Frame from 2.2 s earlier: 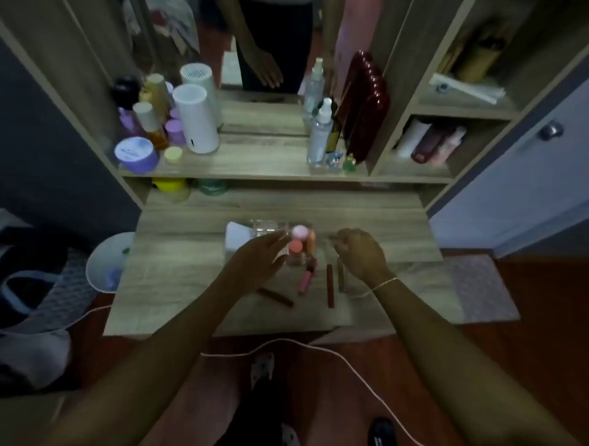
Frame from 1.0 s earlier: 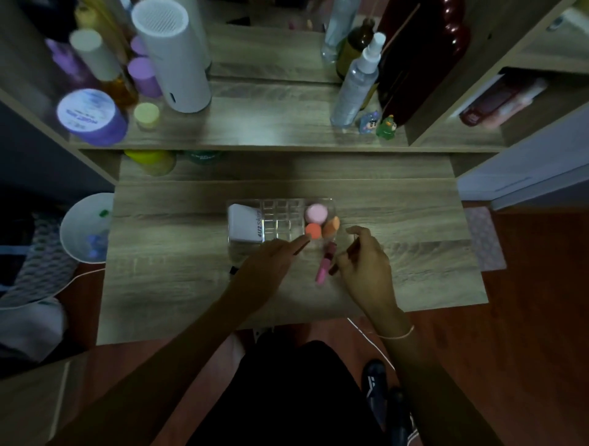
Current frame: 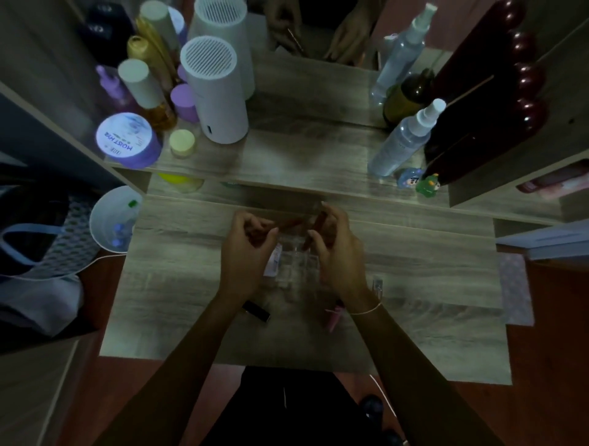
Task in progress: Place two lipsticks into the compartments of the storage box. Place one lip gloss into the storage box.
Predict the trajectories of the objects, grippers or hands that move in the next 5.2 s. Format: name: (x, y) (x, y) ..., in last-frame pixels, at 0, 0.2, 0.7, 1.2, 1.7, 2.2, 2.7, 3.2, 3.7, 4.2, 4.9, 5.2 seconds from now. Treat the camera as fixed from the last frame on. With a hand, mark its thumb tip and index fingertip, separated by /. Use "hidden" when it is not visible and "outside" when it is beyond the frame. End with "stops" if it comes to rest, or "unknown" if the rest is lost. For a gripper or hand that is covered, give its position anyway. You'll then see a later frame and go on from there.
slim brown lipstick: (279, 228) (272, 214) (276, 230) (287, 235) (288, 240) stops
slim reddish-brown lipstick: (316, 228) (312, 230) (307, 236) stops
pink lip gloss tube: (334, 318) (334, 318) (334, 318) (334, 318) (334, 318) (334, 318) (337, 324) (323, 302) (307, 278) (291, 252) (283, 254) (286, 254)
clear lip gloss with silver cap: (377, 289) (377, 289) (377, 289) (377, 289) (377, 289) (377, 289) (377, 289) (377, 289) (398, 289) (384, 235) (329, 243) (324, 245)
left hand: (275, 230)/(264, 229) (260, 226)/(257, 213) (279, 230)/(284, 219) (288, 244)/(288, 233) (290, 252)/(288, 228) (306, 267)/(282, 219) (354, 308)/(352, 299) (355, 323)/(351, 314) (355, 324)/(361, 296) (303, 262)/(297, 243) (292, 264)/(286, 253) (291, 264)/(285, 250)
right hand: (311, 233)/(322, 203) (307, 239)/(311, 218) (302, 246)/(309, 225) (350, 248)/(359, 226) (382, 270)/(389, 251) (387, 280)/(393, 261) (399, 310)/(422, 279) (373, 312)/(386, 290) (391, 295)/(397, 271) (376, 228)/(377, 217) (323, 248)/(330, 239) (320, 253)/(325, 243)

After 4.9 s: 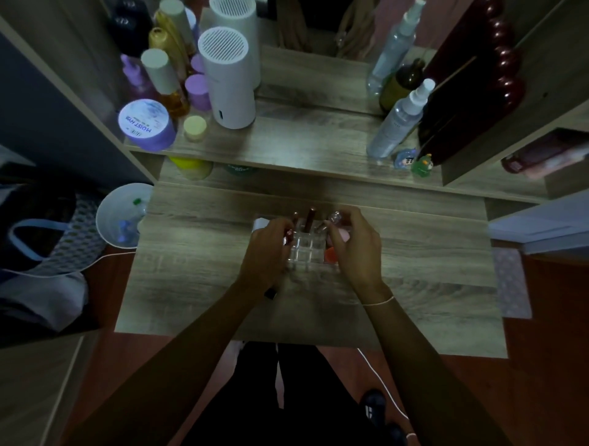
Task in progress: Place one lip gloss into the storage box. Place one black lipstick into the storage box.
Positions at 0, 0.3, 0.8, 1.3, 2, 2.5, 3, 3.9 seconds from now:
black lipstick: (271, 292) (271, 292) (271, 292) (271, 292) (260, 286) (309, 242) (306, 239) (303, 239)
left hand: (298, 242)/(292, 232) (297, 242)/(291, 229) (293, 243)/(284, 224) (231, 254)/(226, 239) (229, 270)/(219, 248) (228, 270)/(220, 247) (229, 270)/(220, 247) (282, 244)/(286, 221)
right hand: (327, 223)/(333, 216) (324, 230)/(328, 221) (328, 229)/(336, 210) (290, 270)/(290, 258) (254, 289)/(254, 271) (309, 250)/(313, 240) (307, 248)/(307, 236) (313, 211)/(318, 198)

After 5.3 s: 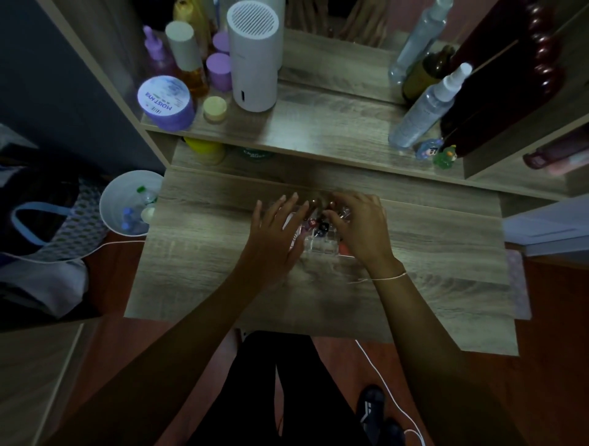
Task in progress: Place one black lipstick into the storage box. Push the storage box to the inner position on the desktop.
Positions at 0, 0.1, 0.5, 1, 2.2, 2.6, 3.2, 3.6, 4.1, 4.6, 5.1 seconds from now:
clear acrylic storage box: (318, 235) (318, 235) (318, 235) (318, 235) (318, 235) (318, 235) (320, 233) (341, 233) (382, 236) (414, 233) (427, 227)
left hand: (303, 233)/(303, 207) (303, 234)/(303, 205) (309, 255)/(310, 222) (307, 253)/(310, 223) (300, 244)/(297, 212) (250, 233)/(245, 216) (264, 249)/(262, 233) (288, 248)/(288, 237) (333, 247)/(326, 235) (366, 246)/(362, 235) (387, 238)/(375, 232)
right hand: (328, 210)/(333, 194) (332, 204)/(341, 185) (328, 262)/(328, 230) (325, 262)/(327, 231) (343, 244)/(344, 223) (378, 252)/(378, 246) (371, 256)/(372, 249) (395, 256)/(394, 250) (435, 258)/(432, 253) (468, 256)/(461, 253) (479, 249)/(470, 250)

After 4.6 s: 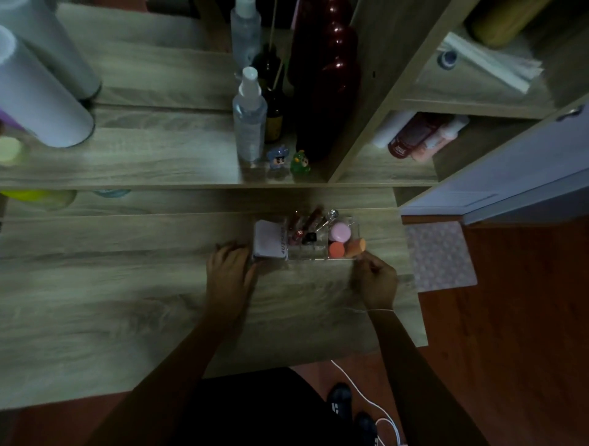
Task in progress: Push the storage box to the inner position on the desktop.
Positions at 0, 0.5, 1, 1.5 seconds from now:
clear acrylic storage box: (307, 241) (320, 232) stops
left hand: (254, 267)/(250, 254) (272, 254)/(264, 249) (275, 252)/(265, 243) (274, 262)/(263, 235)
right hand: (361, 256)/(356, 253) (372, 246)/(366, 247) (375, 241)/(368, 243) (358, 260)/(372, 239)

